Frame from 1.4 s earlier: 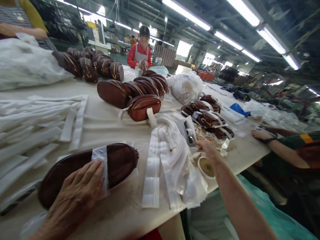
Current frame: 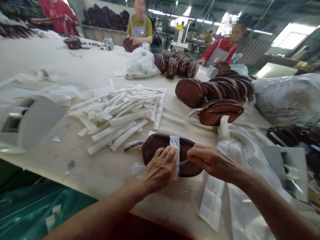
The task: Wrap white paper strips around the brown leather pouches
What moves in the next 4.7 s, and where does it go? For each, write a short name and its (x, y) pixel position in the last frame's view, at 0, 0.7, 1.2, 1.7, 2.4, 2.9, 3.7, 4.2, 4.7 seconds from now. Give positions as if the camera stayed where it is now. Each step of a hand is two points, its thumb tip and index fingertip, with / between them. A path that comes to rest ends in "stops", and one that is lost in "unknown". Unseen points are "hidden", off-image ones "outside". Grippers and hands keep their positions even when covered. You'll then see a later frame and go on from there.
brown leather pouch: (173, 155) (172, 155) (170, 155) (173, 155) (181, 159) (176, 157) (170, 155) stops
left hand: (174, 165)/(178, 153) (172, 166)/(177, 154) (173, 165)/(177, 156) (176, 166)/(182, 156) (178, 166)/(190, 158) unknown
right hand: (189, 157)/(190, 164) (173, 143)/(174, 138) (179, 147)/(173, 146) (207, 190)/(200, 182) outside outside/(317, 235) (197, 166)/(201, 178) (174, 142)/(174, 147) (175, 136)/(177, 134)

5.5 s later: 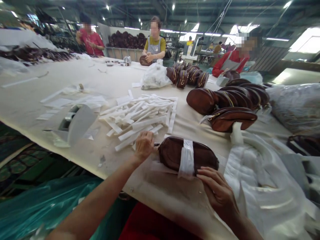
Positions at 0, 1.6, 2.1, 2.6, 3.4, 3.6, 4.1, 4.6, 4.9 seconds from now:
brown hang tag with string: hidden hidden outside outside (262, 216) (257, 208) (244, 195) (231, 197) (244, 206)
right hand: (204, 180)/(196, 177) outside outside outside (281, 201)/(273, 200) (280, 197)/(270, 197) (260, 187)/(249, 189) (236, 190)/(233, 193) (245, 192)/(240, 194)

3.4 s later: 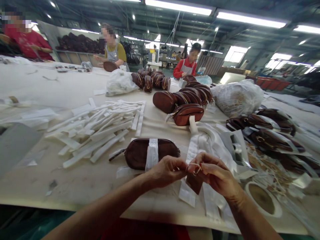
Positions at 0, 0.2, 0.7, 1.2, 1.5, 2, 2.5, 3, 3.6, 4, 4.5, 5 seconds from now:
brown hang tag with string: (194, 181) (193, 177) (187, 171) (182, 176) (189, 179) (195, 188) (183, 178) (172, 177) (163, 170) (157, 165) (151, 160) (147, 147)
left hand: (188, 174)/(189, 177) (188, 168)/(187, 173) (179, 154)/(181, 158) (177, 161)/(178, 166) (174, 159)/(174, 164) (168, 161)/(168, 165) (172, 162)/(173, 167) (176, 169)/(178, 175) (161, 173)/(163, 176) (144, 170)/(149, 173) (121, 151)/(125, 151) (120, 148)/(126, 145)
right hand: (201, 165)/(199, 167) (201, 163)/(199, 165) (195, 160)/(192, 165) (186, 169)/(185, 172) (190, 168)/(189, 171) (189, 171)/(188, 166) (181, 176)/(178, 163) (170, 187)/(169, 186) (164, 175)/(158, 171) (148, 172)/(146, 177) (147, 157)/(149, 162) (138, 139)/(142, 142)

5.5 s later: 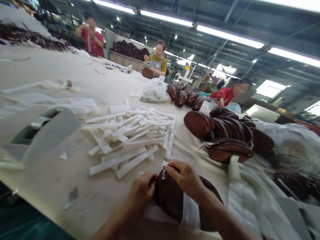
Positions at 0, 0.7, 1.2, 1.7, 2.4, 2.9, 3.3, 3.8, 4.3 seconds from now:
brown hang tag with string: (191, 195) (177, 186) (176, 181) hidden hidden hidden hidden hidden hidden
left hand: (153, 183)/(159, 181) (152, 182)/(154, 174) (151, 182)/(154, 176) (151, 182)/(154, 176) (152, 181)/(155, 174) (151, 182)/(155, 181) (151, 182)/(156, 181) (152, 181)/(156, 180) (150, 185)/(153, 180)
right hand: (166, 167)/(166, 175) (151, 167)/(157, 174) (151, 163)/(158, 169) (150, 163)/(158, 169) (150, 167)/(157, 172) (151, 167)/(156, 172) (153, 169)/(157, 174) (153, 169)/(157, 174) (153, 171)/(157, 176)

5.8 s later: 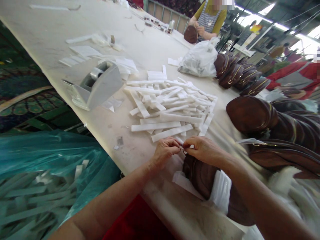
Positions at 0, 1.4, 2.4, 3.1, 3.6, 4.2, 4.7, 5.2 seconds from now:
brown leather pouch: (218, 188) (218, 188) (220, 184) (223, 182) (225, 184) (223, 188) stops
brown hang tag with string: hidden hidden hidden hidden hidden hidden (205, 160) (197, 154)
left hand: (179, 150)/(181, 152) (181, 150)/(185, 152) (186, 150)/(185, 152) (188, 150)/(186, 153) (186, 149)/(184, 150) (189, 149)/(185, 145) (184, 144)/(181, 139) (186, 149)/(185, 135)
right hand: (188, 150)/(183, 151) (189, 151)/(184, 152) (187, 151)/(184, 150) (189, 151)/(185, 150) (188, 150)/(187, 151) (204, 151)/(193, 145) (200, 153)/(195, 153) (193, 152)/(191, 150)

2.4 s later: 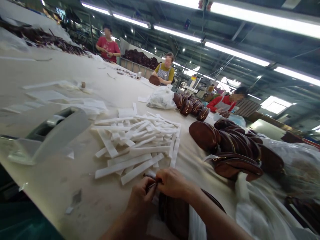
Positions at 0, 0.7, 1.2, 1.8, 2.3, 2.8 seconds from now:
brown hang tag with string: hidden hidden hidden hidden (172, 192) (165, 187)
left hand: (156, 185)/(156, 187) (158, 185)/(157, 188) (155, 185)/(154, 186) (157, 184)/(154, 180) (151, 179)/(150, 175) (154, 185)/(154, 168)
right hand: (158, 186)/(156, 186) (160, 185)/(157, 185) (159, 185)/(159, 186) (172, 181)/(163, 177) (165, 186)/(164, 186) (160, 187)/(160, 184)

